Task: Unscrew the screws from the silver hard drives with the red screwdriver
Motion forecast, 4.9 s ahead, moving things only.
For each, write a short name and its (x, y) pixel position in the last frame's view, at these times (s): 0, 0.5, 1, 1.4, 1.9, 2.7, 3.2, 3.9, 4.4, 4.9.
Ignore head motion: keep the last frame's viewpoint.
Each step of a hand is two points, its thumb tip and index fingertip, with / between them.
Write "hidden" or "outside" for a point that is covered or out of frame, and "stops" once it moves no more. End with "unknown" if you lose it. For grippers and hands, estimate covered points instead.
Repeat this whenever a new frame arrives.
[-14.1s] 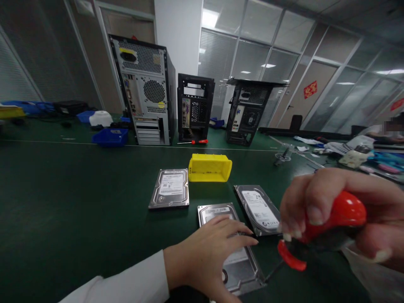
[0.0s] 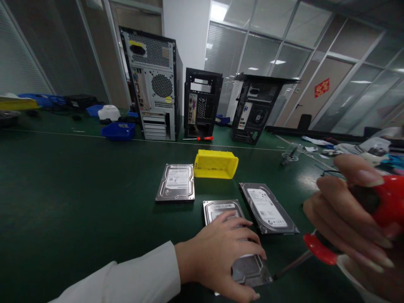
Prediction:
red and black screwdriver: (313, 193) (304, 179) (292, 197) (290, 200) (291, 202) (261, 214) (321, 138) (253, 184) (251, 186) hidden
silver hard drive: (234, 240) (236, 241) (219, 245) (171, 247) (145, 228) (130, 224) stops
silver hard drive with long white label: (267, 207) (267, 207) (267, 208) (268, 208) (267, 208) (235, 230) stops
left hand: (255, 302)/(269, 262) outside/(271, 268) outside/(255, 274) outside/(206, 270) (151, 267)/(173, 241) (151, 262)/(168, 223) (170, 244)/(182, 238) (170, 238)/(175, 243) (170, 240)/(175, 245) (171, 238)/(186, 239)

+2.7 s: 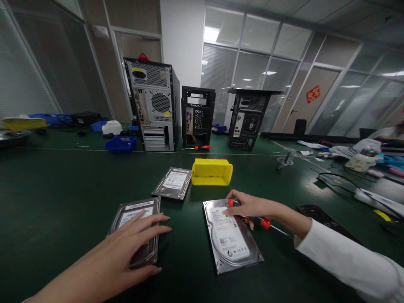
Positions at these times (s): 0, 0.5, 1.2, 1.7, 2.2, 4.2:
red and black screwdriver: (254, 217) (292, 145) (248, 189) (246, 191) hidden hidden
left hand: (150, 267)/(167, 229) (168, 248)/(179, 242) (168, 243)/(173, 247) (168, 244)/(173, 249) (169, 243)/(183, 243) (169, 243)/(177, 243)
right hand: (224, 216)/(227, 205) (268, 121)/(273, 135) (230, 191)/(231, 189) (231, 189)/(231, 186) (210, 183)/(210, 178) unknown

